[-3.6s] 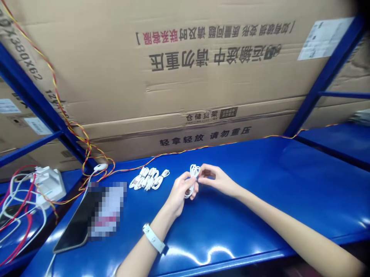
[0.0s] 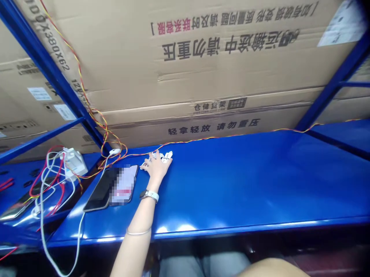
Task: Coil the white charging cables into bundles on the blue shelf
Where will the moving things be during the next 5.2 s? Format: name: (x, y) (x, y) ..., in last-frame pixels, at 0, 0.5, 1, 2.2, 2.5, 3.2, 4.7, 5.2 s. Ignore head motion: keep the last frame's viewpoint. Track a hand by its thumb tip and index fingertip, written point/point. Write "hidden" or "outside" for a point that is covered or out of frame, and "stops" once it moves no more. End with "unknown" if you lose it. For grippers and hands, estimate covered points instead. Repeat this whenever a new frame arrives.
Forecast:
white charging cable: (168, 157) (168, 159) (168, 158) (192, 159) (192, 158) (187, 161) (182, 167) (172, 160)
left hand: (171, 158)/(158, 150) (155, 154)/(154, 152) (155, 158)/(154, 154) (193, 158)/(197, 154) (195, 159)/(197, 154) (192, 160)/(190, 157) (194, 164)/(188, 164) (181, 152)/(176, 154)

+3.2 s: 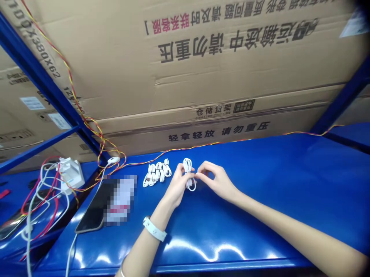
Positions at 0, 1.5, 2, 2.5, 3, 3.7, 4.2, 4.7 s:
white charging cable: (189, 174) (184, 181) (173, 173) (191, 180) (200, 179) (203, 176) (221, 155) (242, 168)
left hand: (196, 174)/(192, 170) (198, 179)/(190, 177) (182, 165)/(177, 165) (188, 164)/(193, 169) (195, 171)/(202, 168) (198, 177)/(195, 166) (182, 171)/(174, 160) (185, 172)/(182, 165)
right hand: (198, 172)/(200, 178) (210, 172)/(212, 176) (217, 185)/(219, 188) (208, 181)/(210, 184) (201, 183)/(203, 184) (210, 172)/(213, 177) (268, 155)/(264, 158) (316, 155)/(316, 150)

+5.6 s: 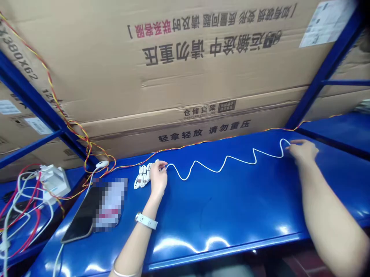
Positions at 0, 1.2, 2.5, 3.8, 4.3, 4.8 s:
white charging cable: hidden (177, 159) (188, 170) (176, 169) stops
left hand: (166, 170)/(168, 165) (177, 166)/(175, 164) (196, 178)/(193, 173) (185, 168)/(186, 171) (187, 171)/(185, 176) (187, 173)/(181, 179)
right hand: (288, 147)/(287, 144) (191, 165)/(186, 164) (191, 175)/(191, 175) (197, 169)/(201, 172) (201, 166)/(204, 169) (202, 168)/(203, 173)

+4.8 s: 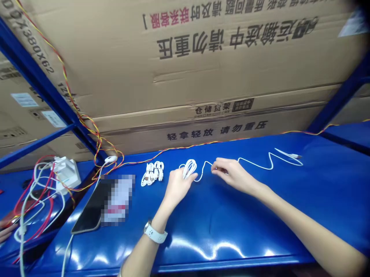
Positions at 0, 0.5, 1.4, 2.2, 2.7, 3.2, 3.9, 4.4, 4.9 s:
white charging cable: (189, 168) (180, 167) (197, 172) (227, 171) (254, 158) (253, 165) (259, 176) (247, 174) (247, 173)
left hand: (196, 174)/(190, 181) (183, 160)/(187, 160) (200, 170)/(199, 165) (184, 168)/(186, 164) (181, 162)/(174, 158) (177, 159)/(174, 162) (182, 162)/(176, 157) (178, 170)/(179, 161) (182, 170)/(184, 170)
right hand: (213, 170)/(214, 175) (218, 197)/(218, 200) (213, 161)/(210, 167) (299, 117)/(300, 124) unknown

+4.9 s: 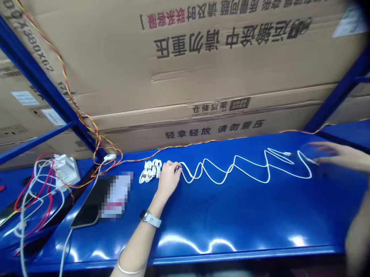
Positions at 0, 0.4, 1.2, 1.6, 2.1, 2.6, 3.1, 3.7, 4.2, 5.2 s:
white charging cable: (157, 168) (161, 168) (167, 167) (180, 163) (189, 169) (165, 168) (176, 174) (186, 187) (173, 174) (201, 163)
left hand: (179, 168)/(181, 168) (162, 170)/(159, 166) (166, 169)/(171, 166) (181, 164)/(180, 158) (192, 173)/(193, 161) (173, 161)/(173, 161) (189, 166)/(190, 170) (201, 193)/(194, 199) (186, 165)/(191, 170) (186, 163)/(187, 160)
right hand: (313, 154)/(308, 144) (281, 131)/(281, 121) (190, 176)/(187, 176) (190, 170)/(190, 176) (192, 172)/(196, 177) (205, 160)/(210, 165) (203, 166)/(210, 171) (212, 187)/(218, 188) (213, 189)/(214, 192) (217, 157)/(219, 159)

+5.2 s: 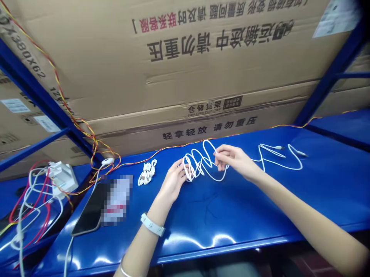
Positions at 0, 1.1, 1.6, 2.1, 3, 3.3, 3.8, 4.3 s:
white charging cable: (199, 161) (242, 159) stops
white charging cable: (153, 167) hidden (154, 164) (191, 163) (192, 164) (172, 158) (171, 161) (189, 172)
left hand: (185, 162)/(185, 159) (162, 166)/(163, 163) (152, 168)/(153, 166) (190, 171)/(192, 163) (198, 174)/(196, 167) (183, 163)/(179, 158) (186, 166)/(186, 169) (195, 180)/(190, 185)
right hand: (214, 154)/(216, 156) (282, 136)/(291, 129) (218, 144)/(214, 136) (193, 167)/(191, 166) (196, 171)/(196, 175) (200, 170)/(203, 176) (205, 166)/(208, 170) (213, 176)/(218, 180)

